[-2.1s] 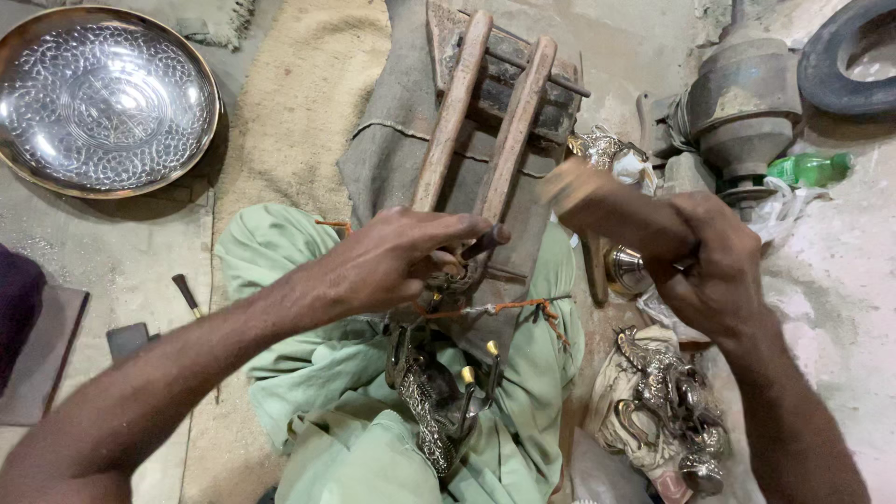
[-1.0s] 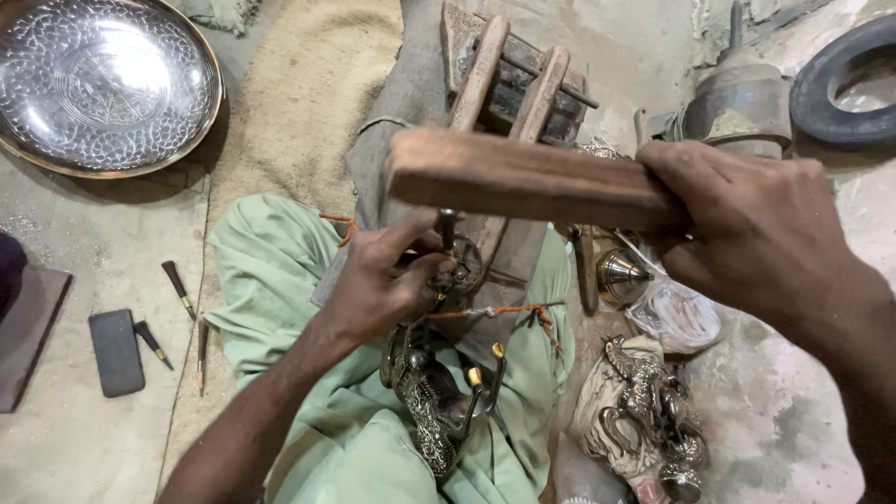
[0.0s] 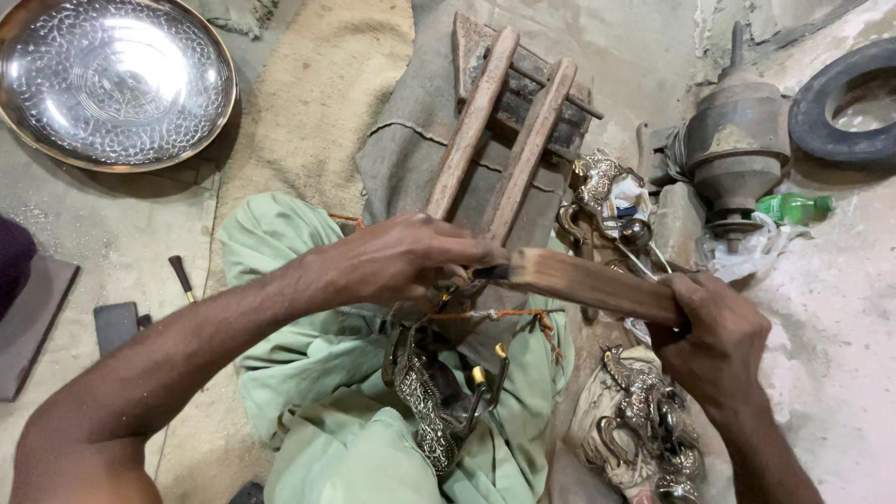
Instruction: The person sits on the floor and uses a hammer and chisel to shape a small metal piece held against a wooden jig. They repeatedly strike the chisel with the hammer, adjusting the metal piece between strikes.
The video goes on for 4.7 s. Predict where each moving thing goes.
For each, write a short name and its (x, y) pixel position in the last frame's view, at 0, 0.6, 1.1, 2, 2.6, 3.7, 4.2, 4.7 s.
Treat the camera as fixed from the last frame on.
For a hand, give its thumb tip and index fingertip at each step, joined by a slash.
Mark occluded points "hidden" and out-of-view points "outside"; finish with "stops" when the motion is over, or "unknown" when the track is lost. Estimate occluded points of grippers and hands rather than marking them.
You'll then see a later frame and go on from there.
wooden mallet stick: (616, 293) (614, 334) (635, 264) (618, 163) (567, 120) (629, 217) (640, 253) (644, 177)
dark-handled chisel: (483, 273) (486, 309) (488, 262) (452, 236) (409, 234) (439, 249) (431, 233) (436, 244)
left hand: (441, 290)/(513, 263) (453, 311)/(507, 302) (459, 270)/(524, 247) (427, 251)/(466, 214) (432, 252)/(410, 212) (428, 265)/(444, 241) (440, 249)/(451, 220) (429, 258)/(461, 228)
right hand: (648, 301)/(672, 284) (639, 311)/(665, 301) (660, 287)/(680, 250) (657, 229)/(656, 170) (604, 143)/(568, 94) (666, 215)/(665, 189) (685, 239)/(677, 218) (668, 178)/(654, 146)

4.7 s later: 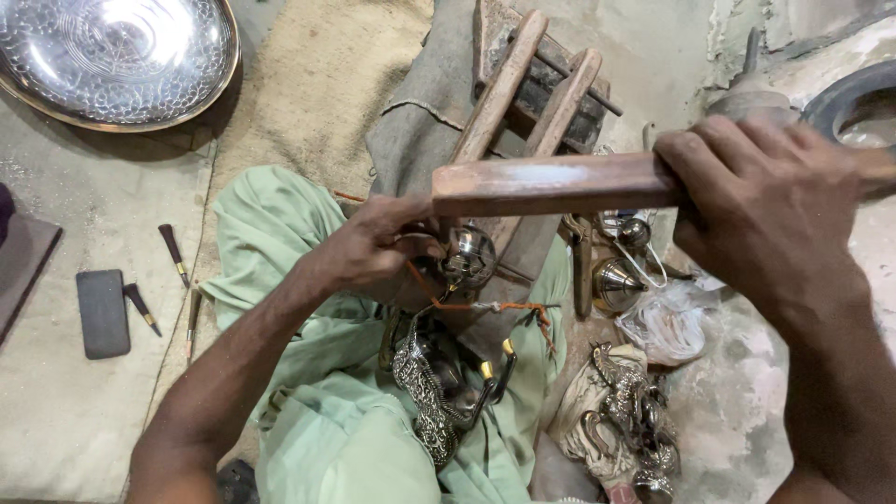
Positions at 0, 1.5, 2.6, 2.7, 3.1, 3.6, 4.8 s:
wooden mallet stick: (658, 179) (514, 123) (592, 194) (571, 228) (583, 184) (554, 256) (552, 297)
dark-handled chisel: (442, 232) (384, 225) (454, 248) (453, 249) (451, 249) hidden (499, 256)
left hand: (434, 246)/(470, 217) (406, 238)/(377, 206) (448, 267)/(461, 226) (441, 269)/(464, 236) (440, 272)/(455, 230) (434, 272)/(453, 247) (466, 284)/(510, 244)
right hand: (682, 181)/(673, 148) (560, 117)/(517, 85) (608, 261)/(609, 240) (605, 228)/(618, 216) (587, 252)/(598, 225) (608, 269)/(611, 253) (532, 341)/(566, 309)

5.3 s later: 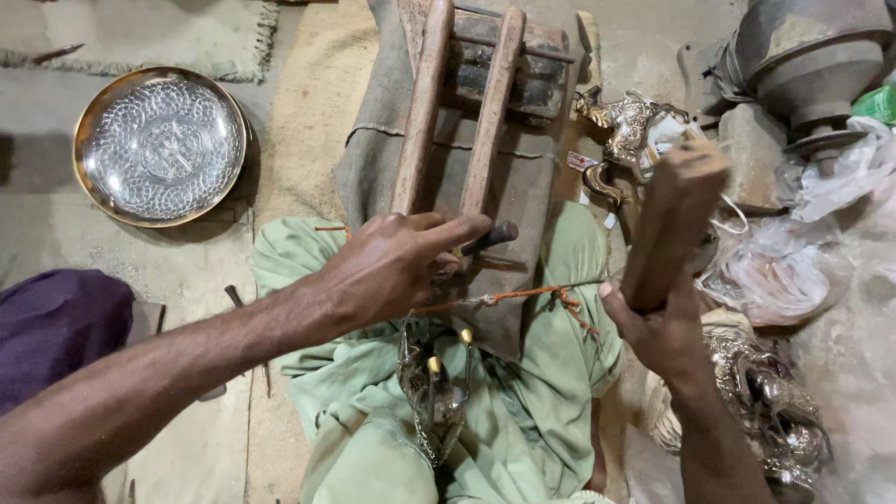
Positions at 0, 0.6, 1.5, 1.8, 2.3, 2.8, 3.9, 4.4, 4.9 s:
wooden mallet stick: (668, 235) (679, 246) (595, 292) (663, 289) (589, 293) (643, 281) (763, 232) (703, 184) (730, 147)
dark-handled chisel: (484, 241) (488, 247) (485, 262) (493, 262) (497, 263) (509, 254) (492, 248) (474, 227) (481, 230)
left hand: (453, 291)/(488, 223) (465, 292)/(505, 231) (434, 281)/(508, 244) (432, 282)/(512, 246) (443, 268)/(511, 247) (463, 260)/(521, 236) (455, 257)/(503, 231) (455, 252)/(490, 204) (475, 256)/(511, 208)
right hand: (608, 285)/(645, 248) (606, 294)/(628, 286) (596, 325)/(629, 295) (596, 314)/(615, 319) (583, 329)/(618, 306) (579, 317)/(601, 314) (642, 249)/(691, 210) (652, 220)/(683, 189) (667, 197)/(704, 175)

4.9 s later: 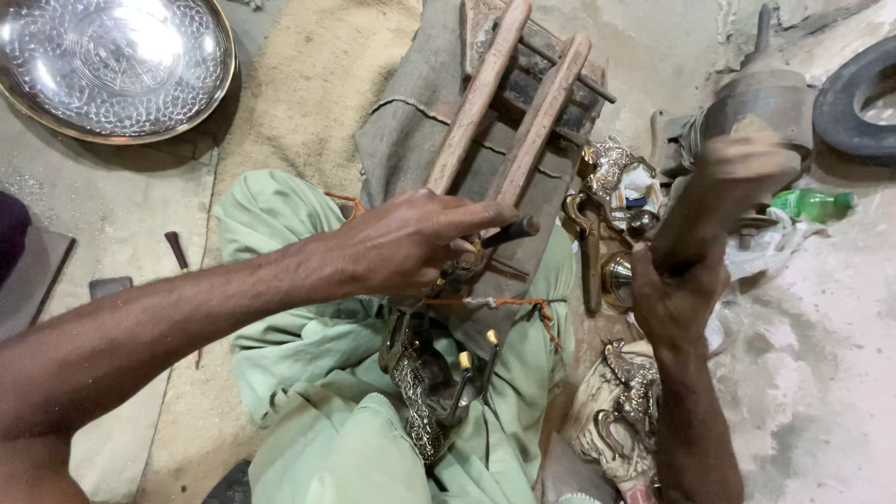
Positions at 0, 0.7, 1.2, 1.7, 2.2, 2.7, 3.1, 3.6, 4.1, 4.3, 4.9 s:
wooden mallet stick: (707, 210) (640, 247) (704, 256) (684, 242) (647, 250) (645, 247) (792, 146) (665, 181) (678, 207) (665, 210) (664, 220)
dark-handled chisel: (501, 235) (505, 244) (509, 246) (514, 247) (505, 238) (495, 232) (478, 208) (484, 210) (485, 217) (487, 219) (493, 218)
left hand: (487, 259)/(537, 221) (471, 257)/(528, 223) (467, 258)/(537, 225) (467, 248)/(544, 229) (471, 245)/(548, 222) (466, 247)/(537, 217) (463, 230)/(501, 174) (478, 239)/(506, 181) (480, 240)/(524, 183) (472, 241)/(514, 189) (465, 239)/(521, 196)
right hand: (646, 240)/(681, 229) (661, 254)/(674, 237) (658, 259)/(691, 245) (661, 269)/(691, 254) (665, 274)/(681, 255) (682, 264)/(687, 245) (670, 225)/(719, 187) (707, 209)/(709, 178) (734, 216)/(720, 180) (726, 231)/(710, 197) (708, 241)/(713, 209)

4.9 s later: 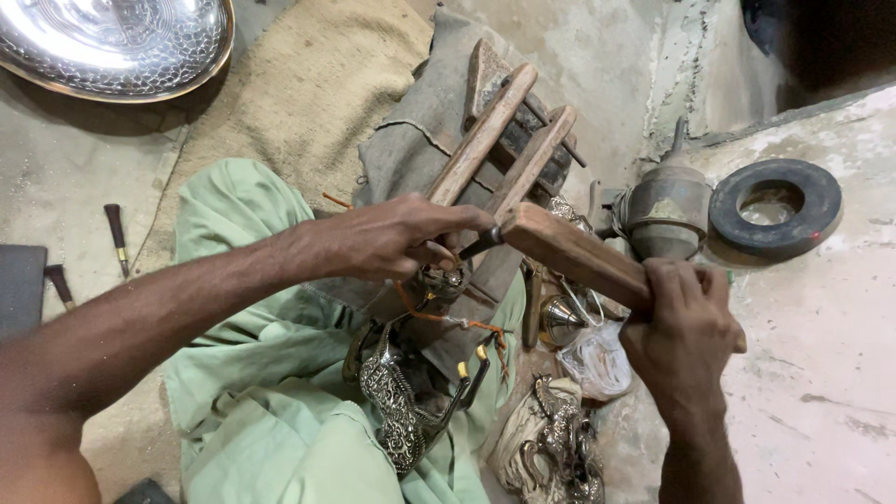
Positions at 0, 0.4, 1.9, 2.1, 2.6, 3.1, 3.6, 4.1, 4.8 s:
wooden mallet stick: (609, 270) (657, 252) (510, 348) (497, 354) (513, 354) (515, 357) (497, 350) (529, 319) (529, 311)
dark-handled chisel: (476, 246) (480, 247) (254, 275) (240, 266) (289, 209) (335, 225) (335, 186) (475, 203) (497, 240)
engraved metal horse figurine with ball: (393, 395) (393, 395) (395, 365) (386, 357) (402, 368) (390, 374) (389, 365) stops
left hand: (445, 261)/(506, 231) (446, 261)/(503, 231) (256, 281)/(263, 292) (253, 268)/(260, 276) (289, 223)/(308, 230) (343, 241)/(330, 246) (336, 213)/(345, 194) (456, 232)/(489, 190) (460, 232)/(511, 229)
right hand: (641, 293)/(648, 266) (624, 303)/(659, 277) (459, 379)/(479, 343) (441, 375)/(453, 351) (473, 369)/(473, 343) (462, 369)/(477, 351) (464, 361)/(466, 351) (491, 356)/(528, 327) (499, 347)/(530, 326)

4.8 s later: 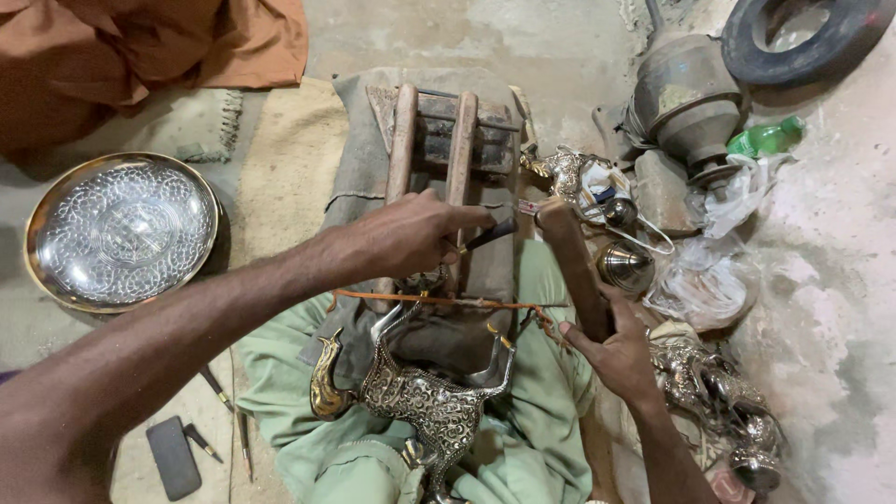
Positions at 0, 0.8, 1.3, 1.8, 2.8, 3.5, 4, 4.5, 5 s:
wooden mallet stick: (577, 277) (580, 247) (585, 211) (584, 232) (585, 240) (617, 209) (582, 206) (560, 164) (599, 136)
dark-handled chisel: (484, 238) (459, 220) (451, 219) (455, 223) (465, 231) (462, 228) (450, 226) (435, 216) (438, 217)
left hand: (446, 250)/(492, 221) (436, 249)/(459, 204) (431, 251)/(452, 202) (428, 254)/(454, 207) (426, 250)/(468, 215) (422, 245)/(465, 212) (417, 250)/(456, 207) (429, 246)/(434, 198) (431, 245)/(440, 198)
right hand: (561, 327)/(587, 290) (585, 291)/(602, 242) (593, 268)/(598, 217) (603, 272)/(610, 217) (598, 284)/(609, 237) (624, 241)/(648, 197) (621, 225)/(621, 192) (607, 182)/(598, 150) (609, 192)/(608, 151)

